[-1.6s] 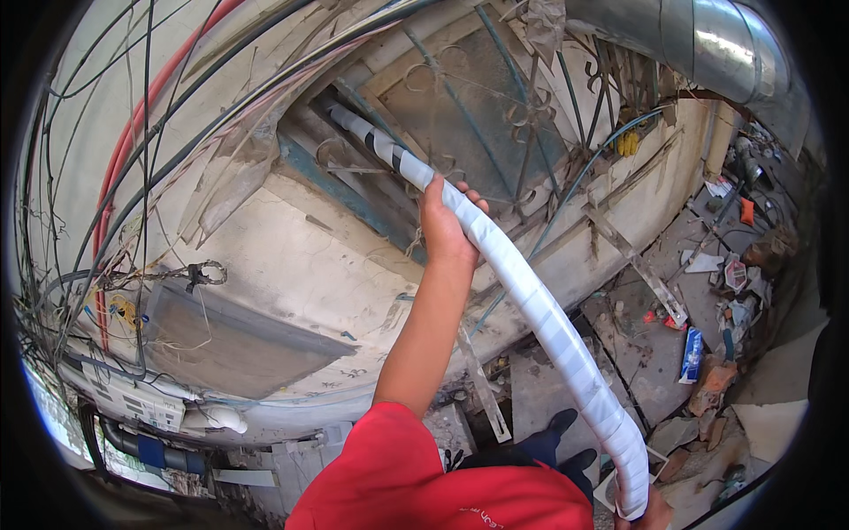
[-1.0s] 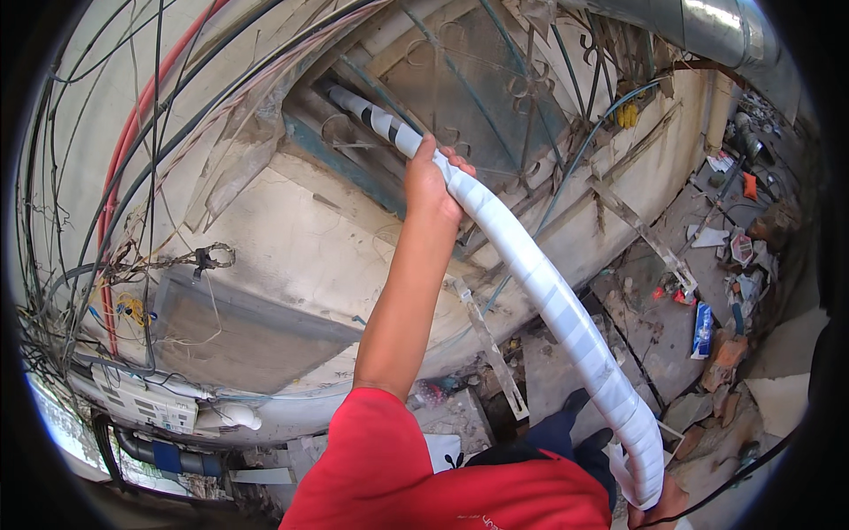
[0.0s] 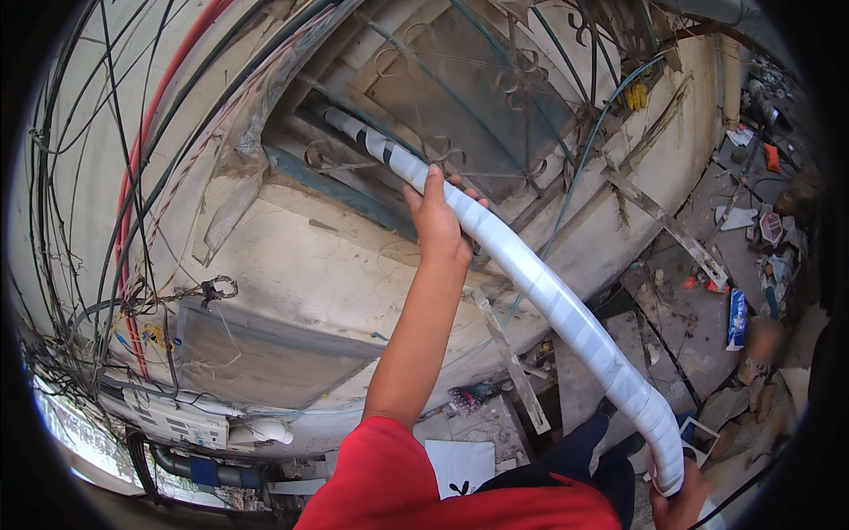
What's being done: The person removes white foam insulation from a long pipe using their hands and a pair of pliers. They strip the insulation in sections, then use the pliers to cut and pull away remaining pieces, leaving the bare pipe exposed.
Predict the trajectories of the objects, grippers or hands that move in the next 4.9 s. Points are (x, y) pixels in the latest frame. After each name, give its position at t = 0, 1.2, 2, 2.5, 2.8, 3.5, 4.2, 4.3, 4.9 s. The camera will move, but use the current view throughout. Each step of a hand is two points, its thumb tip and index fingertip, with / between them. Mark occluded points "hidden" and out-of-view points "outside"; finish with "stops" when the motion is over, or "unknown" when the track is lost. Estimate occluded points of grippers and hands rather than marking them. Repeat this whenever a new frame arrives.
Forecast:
long pipe wrapped in white insulation: (564, 311) (589, 291) (663, 435) (665, 431) (679, 432) (680, 428) (682, 434) (682, 434) (673, 427)
strip of white wrapping tape: hidden hidden (685, 443) (677, 436) (670, 420) (659, 415) (670, 423) stops
left hand: (433, 169)/(432, 170) (642, 436)/(653, 413) (644, 477)/(653, 453) (642, 443)/(643, 421) (648, 442)/(645, 427) (656, 441)/(654, 430) (663, 449)/(657, 445) (664, 450)/(659, 446) (641, 445)/(645, 427)
right hand: (654, 491)/(680, 459) (670, 464)/(694, 437) unknown

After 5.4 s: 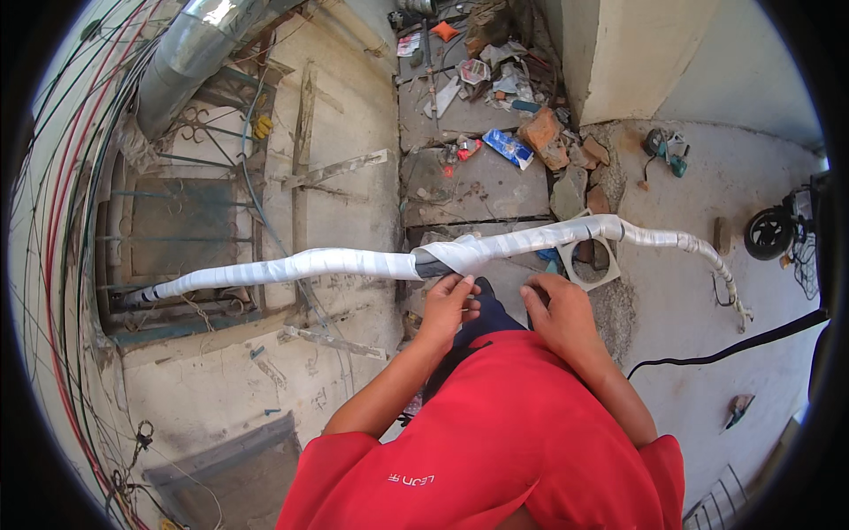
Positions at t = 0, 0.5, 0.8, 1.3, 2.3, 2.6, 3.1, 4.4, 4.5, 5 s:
long pipe wrapped in white insulation: (431, 262) (436, 258) (418, 259) (417, 254) (422, 247) (442, 241) (433, 255) (401, 252) (409, 250) (421, 250)
strip of white wrapping tape: (454, 256) (485, 252) (446, 274) (450, 199) (472, 219) (471, 225) (469, 235) hidden hidden (431, 242)
left hand: (471, 278)/(475, 276) (432, 291)/(408, 269) (447, 281)/(449, 274) (425, 290)/(408, 261) (408, 254)/(404, 242) (395, 249)/(391, 243) (393, 253)/(391, 247) (394, 268)/(399, 261) (402, 265)/(409, 259) (429, 282)/(429, 282)
right hand: (522, 295)/(529, 285) (461, 214)/(461, 209) (439, 263)/(451, 253) (465, 142)/(471, 129) (413, 252)/(415, 241) (444, 247)/(450, 238) (430, 264)/(432, 258) (431, 254)/(436, 241) (445, 251)/(450, 237) (453, 234)/(461, 223)

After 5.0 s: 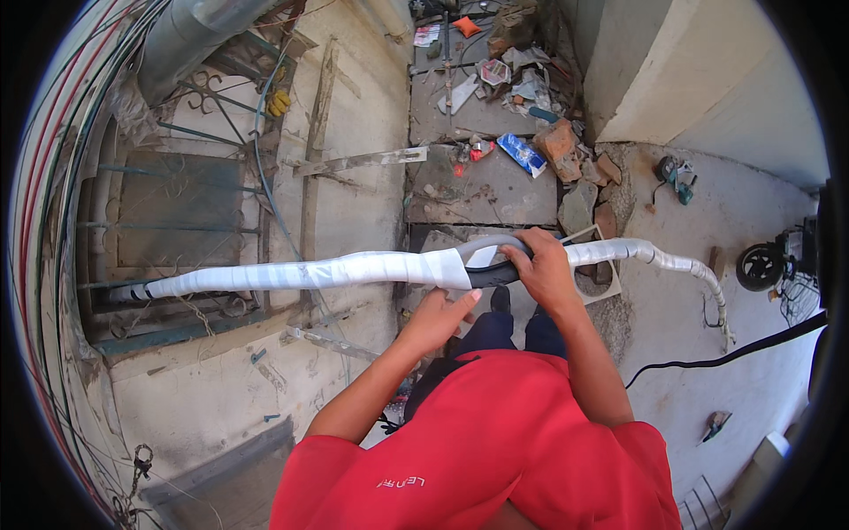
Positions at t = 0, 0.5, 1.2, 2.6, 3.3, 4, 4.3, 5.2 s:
long pipe wrapped in white insulation: (471, 264) (512, 276) (514, 267) (510, 277) (536, 256) (546, 275) (541, 273) (523, 275)
strip of white wrapping tape: (483, 257) (527, 291) (521, 279) (562, 385) (506, 285) (560, 300) (527, 307) hidden
left hand: (478, 298)/(471, 296) (511, 280)/(507, 262) (512, 271)/(508, 259) (542, 344)/(545, 341) (524, 259)/(519, 249) (534, 293)/(536, 277) (526, 289)/(519, 284) (528, 308)/(528, 290)
right hand: (508, 251)/(516, 241) (538, 284)/(545, 262) (533, 274)/(541, 267) (639, 277)/(622, 285) (540, 264)/(547, 253) (569, 266)/(575, 267) (564, 267)/(568, 265) (552, 274)/(540, 287)

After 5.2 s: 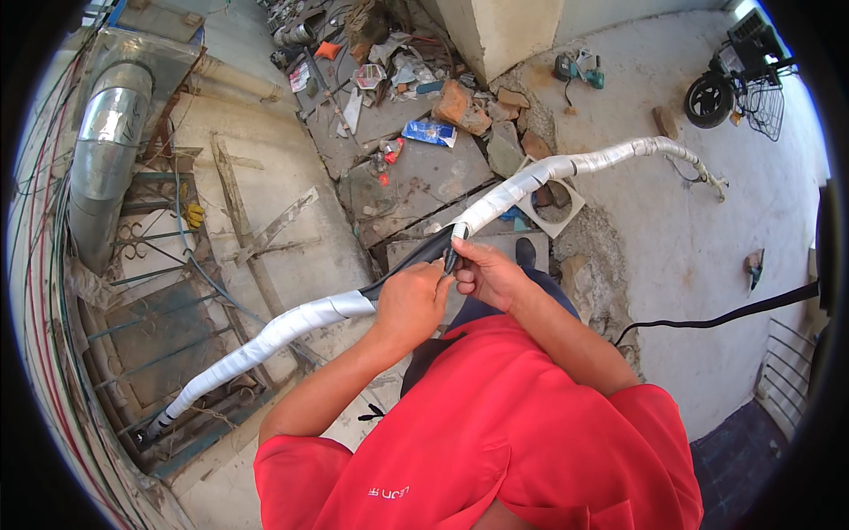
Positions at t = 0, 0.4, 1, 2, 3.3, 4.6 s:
left hand: (449, 281)/(441, 265) (447, 281)/(444, 257) (442, 279)/(441, 260) (445, 275)/(446, 257) (451, 270)/(452, 253) (449, 263)/(442, 255)
right hand: (457, 238)/(454, 255) (462, 239)/(449, 254) (452, 256)/(456, 269) (458, 255)/(465, 269) (461, 245)/(468, 251) (461, 245)/(470, 259)

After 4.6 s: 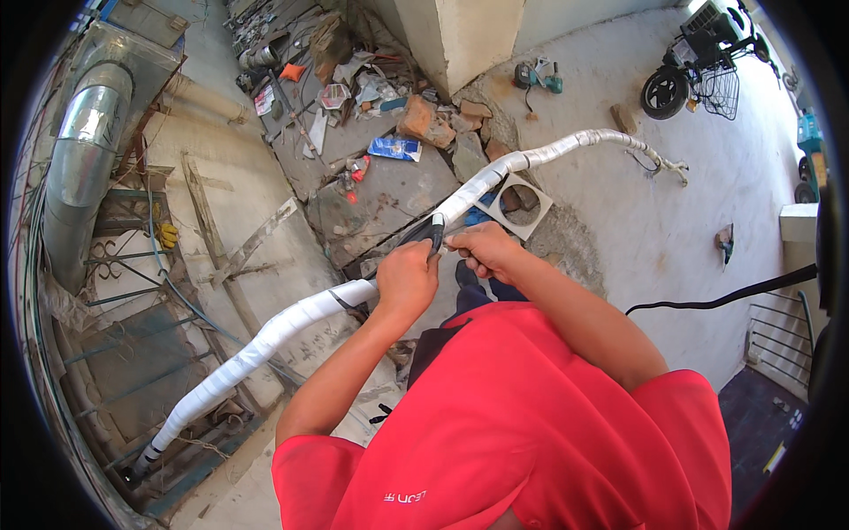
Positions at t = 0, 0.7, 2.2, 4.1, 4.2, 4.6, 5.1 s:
long pipe wrapped in white insulation: (419, 236) (417, 245) (410, 256) stops
left hand: (437, 257)/(429, 251) (437, 265)/(438, 279) (441, 271)/(432, 277) (429, 281)/(429, 278) (430, 282)/(430, 278) (435, 281)/(435, 271) (438, 282)/(436, 270)
right hand: (448, 239)/(458, 252) (442, 253)/(448, 264) (447, 251)/(450, 261) (437, 258)/(440, 263) (440, 258)/(442, 263) (447, 255)/(450, 263) (446, 252)/(456, 254)

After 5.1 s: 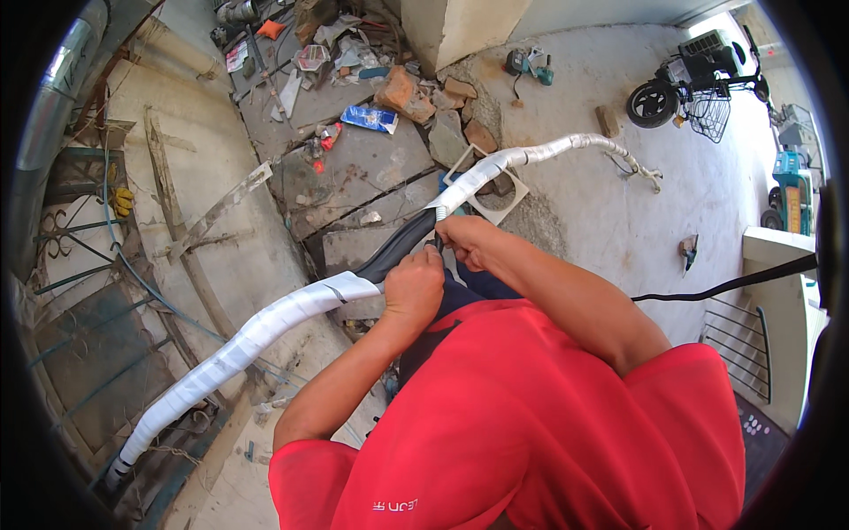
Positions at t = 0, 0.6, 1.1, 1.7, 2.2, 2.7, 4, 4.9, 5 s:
long pipe wrapped in white insulation: (405, 238) (405, 233) (406, 234) (405, 236) (423, 209) (500, 123) hidden hidden hidden
left hand: (430, 269)/(428, 255) (431, 260)/(427, 253) (426, 267)/(426, 252) (430, 261)/(429, 252) (407, 238)/(392, 250) (359, 241)/(349, 254) (738, 156)/(733, 153) (768, 149)/(765, 147) (770, 151)/(767, 149)
right hand: (439, 236)/(451, 239) (445, 231)/(456, 251) (439, 239)/(446, 243) (443, 241)/(453, 243) (580, 344)/(560, 352) (732, 287)/(725, 287) (700, 275)/(695, 277) (768, 240)/(767, 240) (768, 235)/(767, 235)

